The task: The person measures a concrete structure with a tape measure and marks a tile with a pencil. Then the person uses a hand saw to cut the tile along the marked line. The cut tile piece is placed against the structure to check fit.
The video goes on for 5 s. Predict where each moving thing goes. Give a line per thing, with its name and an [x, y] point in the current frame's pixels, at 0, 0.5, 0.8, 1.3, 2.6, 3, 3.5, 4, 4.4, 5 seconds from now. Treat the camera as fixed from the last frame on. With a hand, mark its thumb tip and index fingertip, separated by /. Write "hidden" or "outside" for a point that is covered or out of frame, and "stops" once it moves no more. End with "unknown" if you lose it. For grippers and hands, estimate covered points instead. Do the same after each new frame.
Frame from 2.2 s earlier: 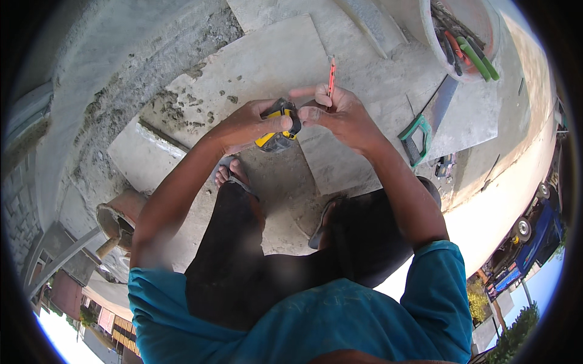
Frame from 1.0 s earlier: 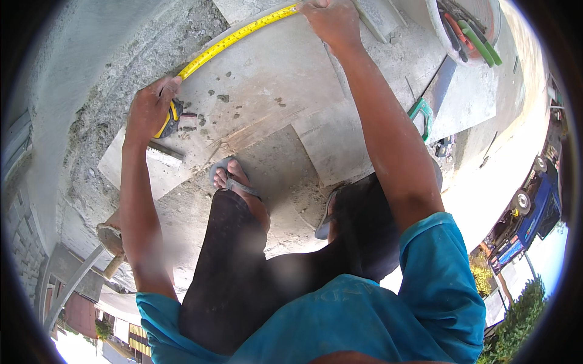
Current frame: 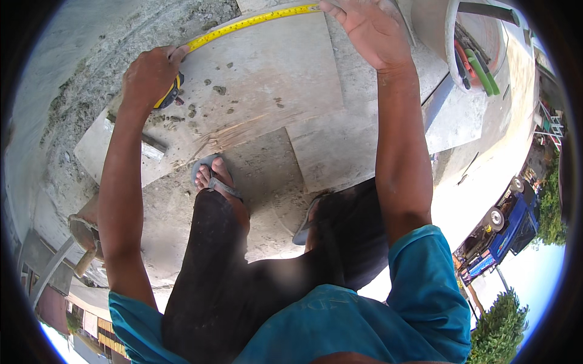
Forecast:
yellow and black tape measure: [169, 91] [171, 91] [171, 91] [170, 91] [184, 135] [220, 181] stops
red pencil: hidden hidden [273, 10] hidden [350, 55] [353, 113] [356, 108] [324, 110] stops
left hand: [185, 49]/[172, 62] [185, 49]/[171, 62] [186, 49]/[171, 63] [186, 48]/[171, 63] [202, 92]/[191, 106] [232, 145]/[219, 155] [233, 144]/[218, 155] [231, 144]/[219, 154] [234, 145]/[222, 155] [233, 144]/[222, 150]
right hand: outside outside/[293, 0] outside/[286, 3] [278, 0]/[290, 4] [340, 50]/[340, 44] [347, 113]/[344, 109] [349, 110]/[349, 105] [313, 114]/[311, 113] [312, 113]/[315, 112] [310, 112]/[315, 110]

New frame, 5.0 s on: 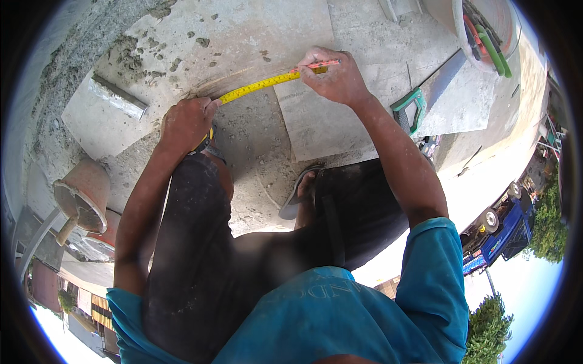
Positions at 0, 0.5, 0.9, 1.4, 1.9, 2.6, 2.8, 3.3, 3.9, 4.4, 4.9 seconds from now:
yellow and black tape measure: [204, 139] [205, 141] [206, 141] [203, 144] [255, 135] [345, 100] stops
red pencil: [315, 66] [313, 66] [312, 66] [335, 45] [355, 52] [404, 93] [450, 126] [369, 170] [296, 100] stops
hand saw with green handle: [428, 89] [428, 89] [428, 89] [428, 89] [428, 89] [434, 92] [454, 107] [355, 98] [265, 74] [265, 71] [263, 66]
left hand: [217, 103]/[206, 110] [220, 107]/[207, 116] [220, 108]/[207, 116] [225, 119]/[214, 128] [273, 115]/[258, 93] [305, 65]/[310, 59] [283, 29]/[287, 23] outside [242, 28]/outside [238, 25]/outside [239, 22]/outside
right hand: [301, 71]/[307, 69] [301, 72]/[307, 70] [299, 71]/[304, 69] [315, 49]/[311, 44] [347, 48]/[349, 39] [396, 95]/[415, 96] [446, 125]/[450, 123] [359, 159]/[362, 149] [280, 110]/[292, 91] stops

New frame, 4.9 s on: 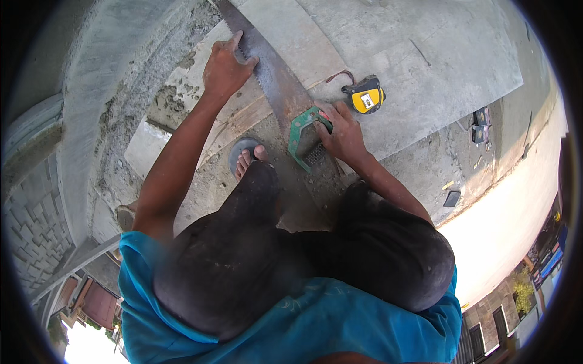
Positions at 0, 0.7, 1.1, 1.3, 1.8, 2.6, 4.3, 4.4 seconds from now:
red pencil: [323, 115] [323, 115] [330, 111] [337, 91] [265, 4] [321, 90] [313, 82] [306, 73]
left hand: [255, 59]/[238, 32] [264, 62]/[237, 33] [267, 65]/[240, 33] [266, 65]/[239, 34] [269, 65]/[263, 31] [268, 67]/[259, 35] [275, 73]/[263, 35] [275, 74]/[262, 35]
right hand: [317, 126]/[318, 102] [317, 126]/[317, 103] [322, 123]/[323, 104] [329, 101]/[330, 97] [268, 3]/outside [323, 129]/[314, 106] [325, 111]/[311, 93] [321, 99]/[308, 81]

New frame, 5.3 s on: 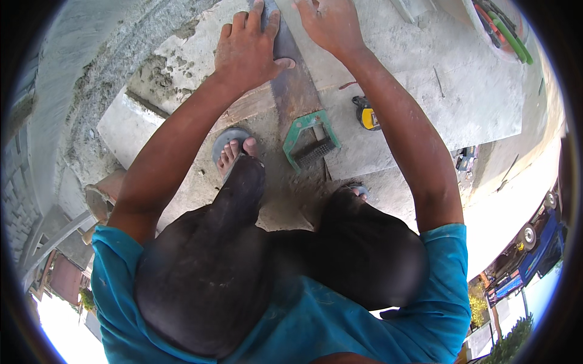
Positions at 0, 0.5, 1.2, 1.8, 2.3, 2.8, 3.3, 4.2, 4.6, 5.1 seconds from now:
yellow and black tape measure: [368, 114] [368, 114] [368, 114] [368, 114] [368, 114] [368, 114] [368, 114] [368, 114] [368, 114] [394, 126]
red pencil: [312, 39] [305, 20] [346, 99] [423, 74] stops
hand saw with green handle: [292, 84] [293, 86] [290, 84] [287, 73] [378, 64] [464, 139] [455, 142] [457, 93] [448, 94] [437, 69]
large mortar-stained grey tile: [228, 71] [228, 71] [228, 71] [228, 71] [228, 71] [228, 71] [229, 59] [225, 106] [245, 101] [221, 109]
short whitish-grey bar: [146, 108] [146, 108] [146, 108] [146, 108] [146, 108] [138, 67] outside stops
left hand: [283, 60]/[274, 12] [285, 64]/[271, 15] [283, 59]/[268, 8] [274, 61]/[270, 27] [190, 26]/[169, 16] [163, 75]/[140, 72] [244, 6]/outside outside outside outside
right hand: outside [315, 27]/[305, 17] [357, 99]/[352, 89] [326, 125]/[340, 102] [378, 147]/[389, 140] [415, 194]/[420, 193] [411, 196]/[415, 199] [435, 135]/[438, 127] [411, 139]/[427, 131] [383, 128]/[406, 105]

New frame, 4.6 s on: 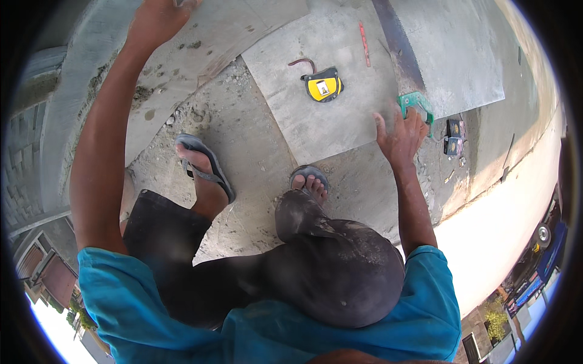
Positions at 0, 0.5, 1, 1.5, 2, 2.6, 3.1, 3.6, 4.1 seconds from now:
yellow and black tape measure: [323, 86] [351, 98] [395, 108] stops
hand saw with green handle: [404, 62] [386, 41] [411, 55] [392, 54] [390, 51] [323, 41] [281, 37] [276, 36] [273, 34]
large mortar-stained grey tile: [187, 50] [181, 62] [197, 44] [199, 39] [198, 42] [212, 45] stops
right hand: [379, 116]/[393, 104] [349, 112]/[366, 82] [410, 121]/[415, 101] [392, 150]/[394, 142] [383, 150]/[392, 128] [338, 118]/[352, 80] [290, 91]/[305, 63] [282, 89]/[296, 63] [280, 89]/[294, 61]

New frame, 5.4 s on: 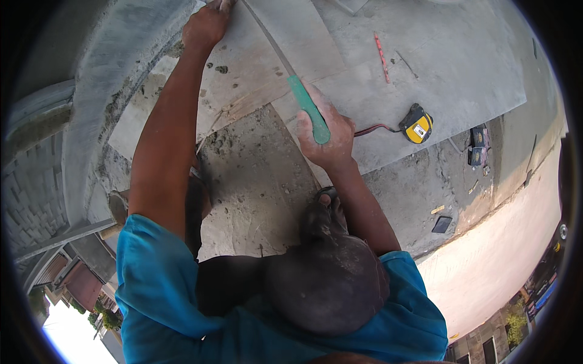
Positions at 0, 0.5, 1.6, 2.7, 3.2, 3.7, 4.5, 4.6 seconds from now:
hand saw with green handle: [285, 64] [286, 49] [294, 58] [288, 44] [318, 93] [318, 92] [308, 82] [282, 36]
large mortar-stained grey tile: [223, 71] [224, 58] [224, 63] [221, 61] [216, 62] [221, 64] [220, 62] [219, 60]
left hand: [231, 4]/[218, 5] [241, 19]/outside [239, 22]/outside [230, 23]/outside [234, 24]/[206, 2] [230, 17]/outside stops
right hand: [302, 119]/[312, 87] [303, 104]/[313, 68] [318, 127]/[326, 87] [312, 116]/[318, 74] [360, 162]/[366, 126] [339, 151]/[347, 113] [329, 143]/[334, 107] [306, 109]/[310, 71]

